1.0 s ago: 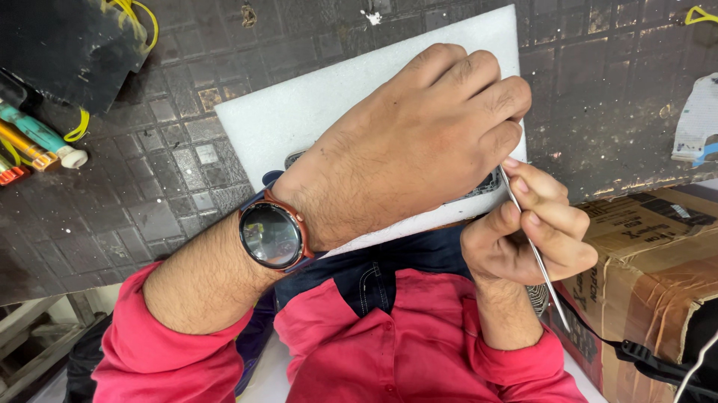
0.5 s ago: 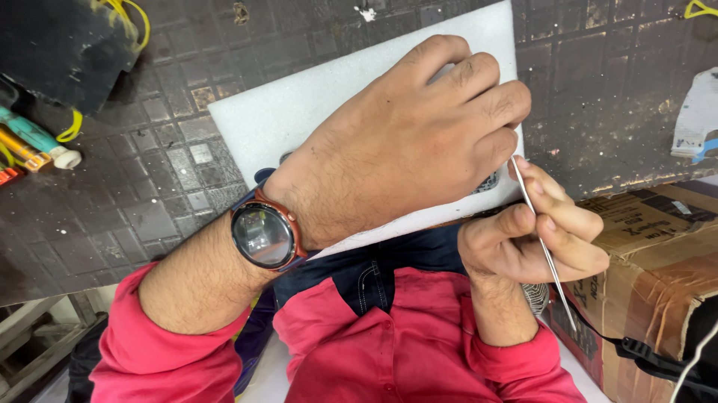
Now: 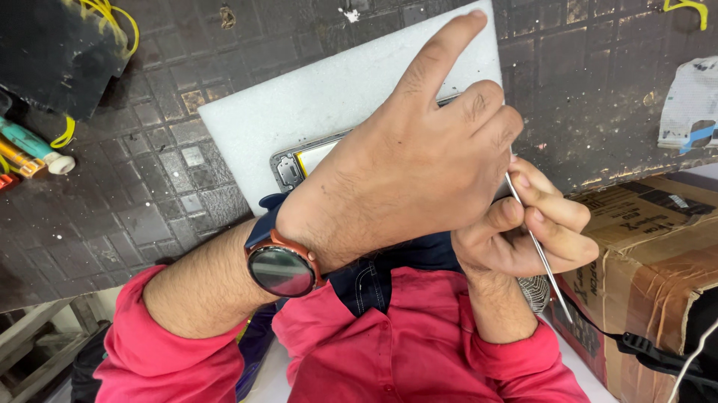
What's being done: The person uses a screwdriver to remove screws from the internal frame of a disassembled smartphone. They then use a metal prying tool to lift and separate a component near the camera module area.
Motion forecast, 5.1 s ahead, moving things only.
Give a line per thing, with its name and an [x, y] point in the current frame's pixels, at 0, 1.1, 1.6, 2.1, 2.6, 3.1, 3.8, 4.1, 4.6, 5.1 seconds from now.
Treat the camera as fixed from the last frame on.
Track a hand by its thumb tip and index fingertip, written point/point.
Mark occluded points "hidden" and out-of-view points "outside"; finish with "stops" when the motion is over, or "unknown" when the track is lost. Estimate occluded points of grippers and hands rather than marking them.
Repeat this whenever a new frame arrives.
metal tweezers (prying tool): [538, 246] [519, 237] [591, 259] [522, 198] [497, 198] [488, 190] [512, 174] [607, 142] [657, 75] [665, 74]
left hand: [468, 151]/[440, 150] [451, 136]/[444, 122] [448, 134]/[443, 124] [469, 126]/[421, 91] [449, 113]/[417, 71] [440, 116]/[419, 70] [440, 115]/[416, 73] [435, 112]/[417, 79] [443, 115]/[422, 75] [445, 112]/[423, 73]
right hand: [513, 204]/[540, 214] [493, 196]/[524, 210] [561, 229]/[576, 215] [505, 161]/[511, 142] [497, 173]/[494, 155] [491, 163]/[508, 159] [498, 159]/[517, 146] [557, 121]/[561, 129] [635, 95]/[600, 147] [615, 75]/[606, 87]

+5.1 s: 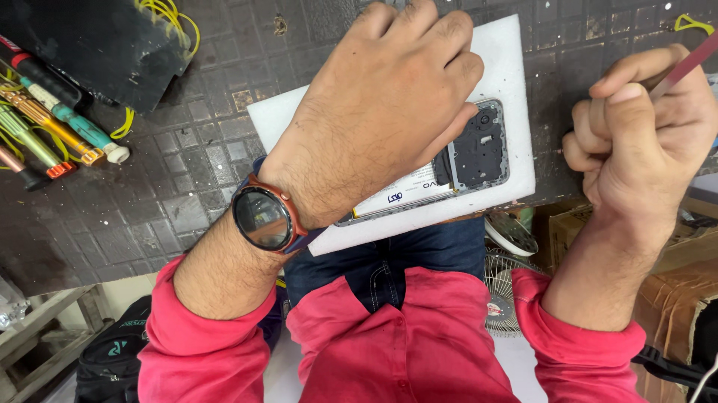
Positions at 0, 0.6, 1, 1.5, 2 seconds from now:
left hand: [468, 110]/[450, 73] [468, 108]/[451, 68] [469, 107]/[451, 72] [469, 107]/[451, 69] [443, 167]/[428, 83]
right hand: [623, 81]/[615, 92] [647, 81]/[611, 132] [616, 90]/[608, 99] [680, 80]/[620, 136] [634, 88]/[642, 112]

